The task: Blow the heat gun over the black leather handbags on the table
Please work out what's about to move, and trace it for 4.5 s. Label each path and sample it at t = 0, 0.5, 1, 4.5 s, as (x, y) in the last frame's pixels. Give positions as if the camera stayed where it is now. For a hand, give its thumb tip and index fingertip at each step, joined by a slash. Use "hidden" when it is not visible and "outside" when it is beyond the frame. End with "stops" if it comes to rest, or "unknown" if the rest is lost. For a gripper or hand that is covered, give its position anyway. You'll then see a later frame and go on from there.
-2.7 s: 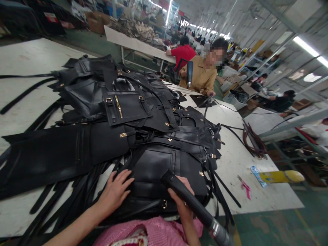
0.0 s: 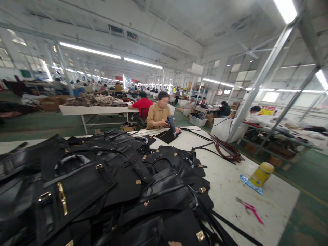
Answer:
black leather handbag with gold zipper: hidden hidden outside (147, 244)

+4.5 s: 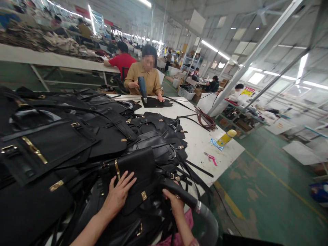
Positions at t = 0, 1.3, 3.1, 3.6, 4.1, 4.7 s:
black air nozzle with gray hose: (178, 192) (131, 212) (172, 199) (176, 188) (152, 206) (146, 207)
black leather handbag with gold zipper: (131, 181) (134, 186) (128, 220) (127, 222) (124, 230) (118, 236)
left hand: (124, 189)/(136, 180) (125, 176)/(134, 172) (128, 232)/(141, 210) (103, 211)/(87, 201) (113, 215)/(112, 199) (121, 218)/(119, 203)
right hand: (165, 190)/(168, 185) (114, 213)/(118, 204) (158, 200)/(162, 193) (160, 188)/(165, 186) (130, 219)/(135, 199) (122, 217)/(130, 201)

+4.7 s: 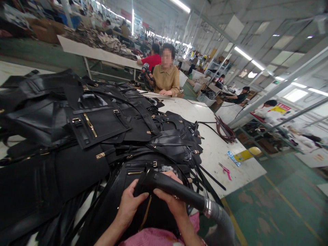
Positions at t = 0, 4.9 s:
black leather handbag with gold zipper: (146, 205) (144, 194)
left hand: (149, 192)/(147, 181) (143, 179)/(149, 174)

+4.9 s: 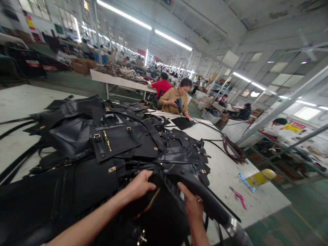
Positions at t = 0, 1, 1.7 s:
black leather handbag with gold zipper: (154, 208) (136, 203) (137, 200)
left hand: (154, 192)/(159, 189) (133, 227)/(150, 213) (139, 230)/(155, 214)

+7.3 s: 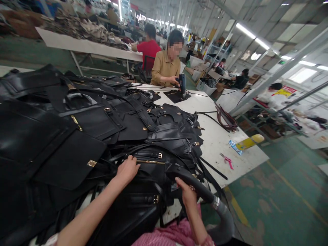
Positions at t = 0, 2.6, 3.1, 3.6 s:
black air nozzle with gray hose: (192, 182) (143, 196) (150, 193) (158, 190)
black leather handbag with gold zipper: (143, 179) (142, 172) (142, 177) (141, 182)
left hand: (138, 166)/(137, 163) (118, 193)/(118, 190) unknown
right hand: (178, 179)/(182, 181) (127, 202)/(132, 194) unknown

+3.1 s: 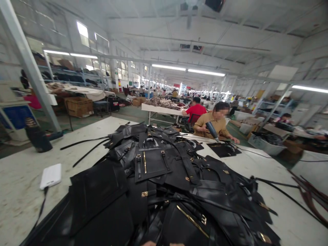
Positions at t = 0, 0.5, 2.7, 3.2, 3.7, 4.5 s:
black air nozzle with gray hose: outside outside hidden hidden outside (241, 238)
black leather handbag with gold zipper: (185, 235) (185, 242) hidden hidden (186, 231) (187, 230)

